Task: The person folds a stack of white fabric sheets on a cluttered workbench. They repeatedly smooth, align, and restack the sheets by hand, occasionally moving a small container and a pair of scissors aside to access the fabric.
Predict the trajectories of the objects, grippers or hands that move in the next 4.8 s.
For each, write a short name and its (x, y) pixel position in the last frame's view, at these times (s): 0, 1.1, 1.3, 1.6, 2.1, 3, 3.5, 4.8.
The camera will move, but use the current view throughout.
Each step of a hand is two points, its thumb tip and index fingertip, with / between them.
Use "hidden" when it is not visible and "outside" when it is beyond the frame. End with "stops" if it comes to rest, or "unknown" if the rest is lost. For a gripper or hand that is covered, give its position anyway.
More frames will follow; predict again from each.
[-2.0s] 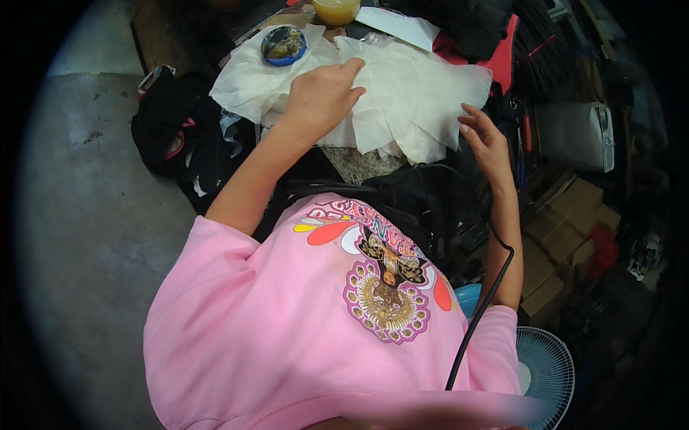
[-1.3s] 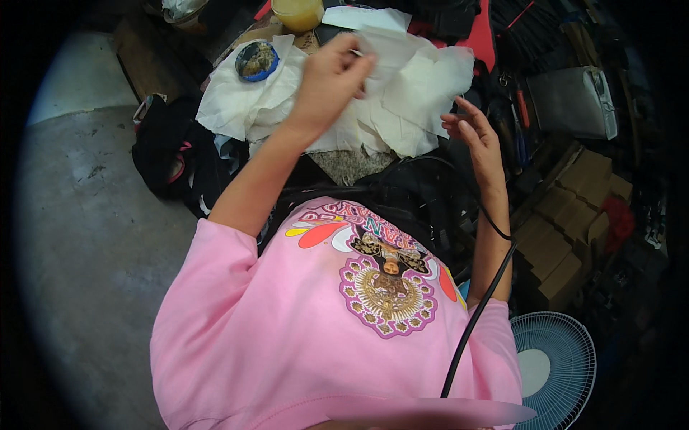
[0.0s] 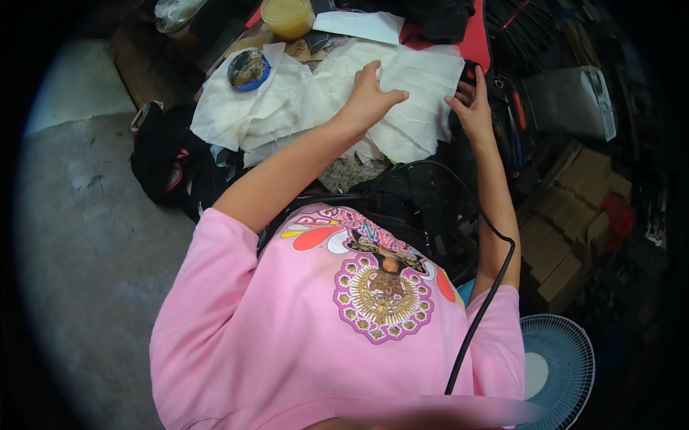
stack of white fabric sheets: (407, 95) (386, 86) (374, 74) (388, 95) (383, 97) (377, 98) stops
left hand: (406, 92)/(374, 61) (363, 66)/(379, 22) (339, 56)/(359, 6) (361, 69)/(375, 33) (396, 107)/(398, 69) (402, 98)/(400, 69) (402, 98)/(399, 70) (395, 97)/(396, 66)
right hand: (445, 97)/(477, 67) (428, 121)/(451, 79) (434, 121)/(455, 85) (462, 113)/(487, 85) (424, 111)/(435, 64) (377, 26)/(349, 6) outside (404, 75)/(424, 54)

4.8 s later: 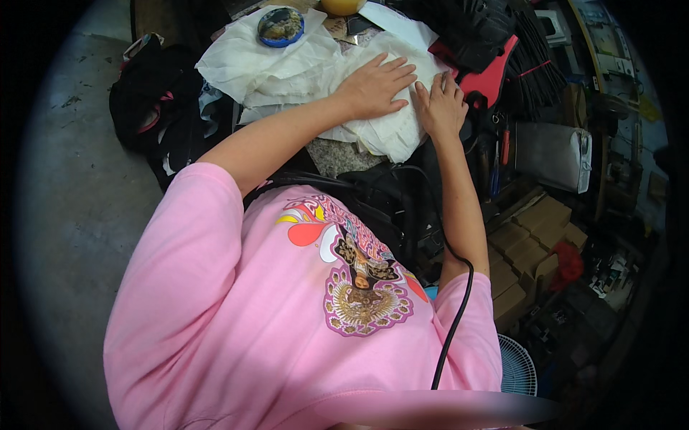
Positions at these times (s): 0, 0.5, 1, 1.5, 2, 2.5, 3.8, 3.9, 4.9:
left hand: (404, 101)/(414, 75) (404, 100)/(414, 74) (402, 93)/(414, 74) stops
right hand: (417, 84)/(440, 73) (419, 94)/(429, 75) (414, 118)/(408, 102) (431, 112)/(414, 99) (389, 146)/(384, 126) (391, 146)/(387, 118) (401, 139)/(403, 123) (403, 143)/(404, 126) outside

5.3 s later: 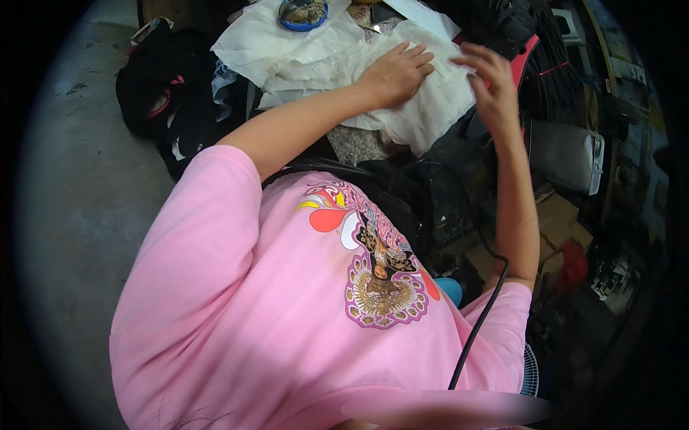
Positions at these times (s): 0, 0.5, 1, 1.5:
right hand: (472, 76)/(455, 56) (434, 138)/(423, 121) (442, 109)/(440, 93) (441, 78)/(447, 63)

